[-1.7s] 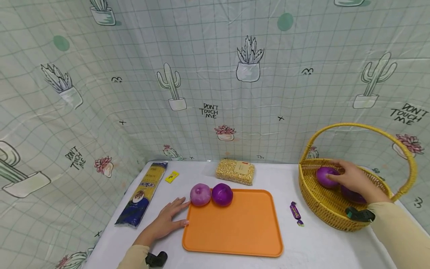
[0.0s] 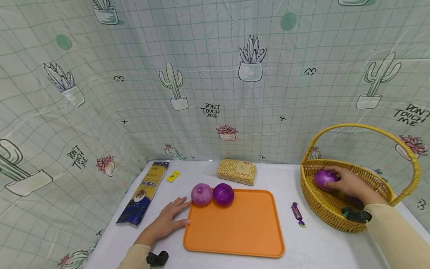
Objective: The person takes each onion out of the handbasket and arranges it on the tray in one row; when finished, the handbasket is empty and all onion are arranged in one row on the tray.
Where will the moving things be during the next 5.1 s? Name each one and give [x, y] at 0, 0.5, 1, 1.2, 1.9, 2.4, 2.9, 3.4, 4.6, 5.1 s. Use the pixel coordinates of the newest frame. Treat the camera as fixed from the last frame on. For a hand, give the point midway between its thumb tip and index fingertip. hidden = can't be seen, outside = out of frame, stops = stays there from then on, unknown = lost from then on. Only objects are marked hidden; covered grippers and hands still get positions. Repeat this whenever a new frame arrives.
light purple onion: [327, 179] [327, 179] [329, 178] [330, 179] [332, 183] [331, 184] [330, 186] [325, 187] [304, 194] [293, 199]
right hand: [323, 176] [324, 175] [326, 175] [327, 176] [328, 180] [327, 182] [325, 183] [320, 184] [300, 192] [289, 198]

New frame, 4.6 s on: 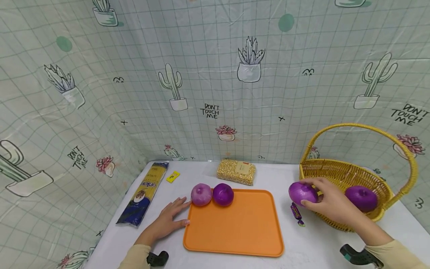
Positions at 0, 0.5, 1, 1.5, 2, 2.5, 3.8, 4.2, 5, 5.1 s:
light purple onion: [303, 194] [292, 199] [282, 203] [271, 204] [263, 203] [255, 200] [245, 194] stops
right hand: [299, 192] [289, 197] [278, 201] [268, 202] [261, 200] [254, 198] [244, 192] stops

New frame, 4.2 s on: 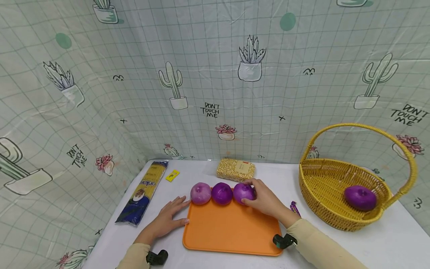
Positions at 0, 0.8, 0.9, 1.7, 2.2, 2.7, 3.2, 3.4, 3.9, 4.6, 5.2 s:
right hand: [244, 191] [245, 191] [245, 191] [249, 190] [254, 192] [258, 193] [263, 192] [266, 193] [275, 194] [289, 193] [301, 191]

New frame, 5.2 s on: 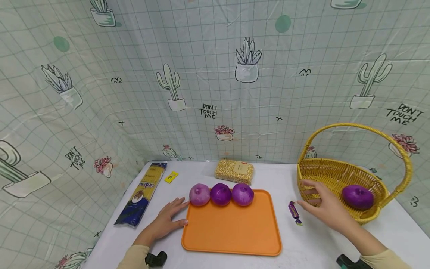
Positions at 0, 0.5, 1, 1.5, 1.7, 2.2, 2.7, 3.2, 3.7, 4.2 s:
dark purple onion: [357, 197] [357, 197] [357, 197] [357, 197] [357, 197] [357, 197] [353, 193] [346, 191] [341, 189] [340, 190]
right hand: [299, 190] [310, 187] [324, 186] [336, 183] [338, 183] [341, 181] [342, 183] [341, 183] stops

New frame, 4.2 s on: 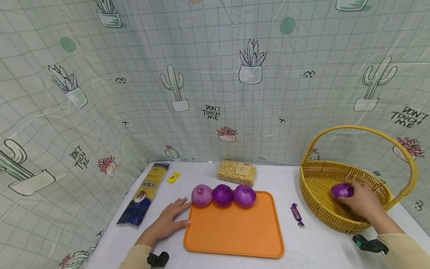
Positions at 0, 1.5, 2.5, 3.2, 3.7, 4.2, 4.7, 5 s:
dark purple onion: [343, 192] [341, 191] [340, 191] [340, 192] [340, 194] [337, 196] [333, 196] [332, 196]
right hand: [342, 189] [338, 188] [338, 187] [337, 189] [336, 190] [332, 193] [327, 193] [327, 193]

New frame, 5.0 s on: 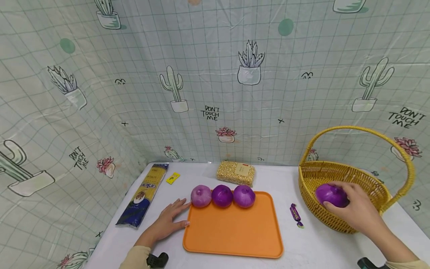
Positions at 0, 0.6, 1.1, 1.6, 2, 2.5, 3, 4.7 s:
dark purple onion: [331, 196] [323, 198] [313, 200] [304, 201] [297, 202] [287, 202] [280, 203] [267, 198]
right hand: [326, 193] [317, 195] [308, 198] [299, 199] [292, 200] [283, 200] [277, 200] [266, 195]

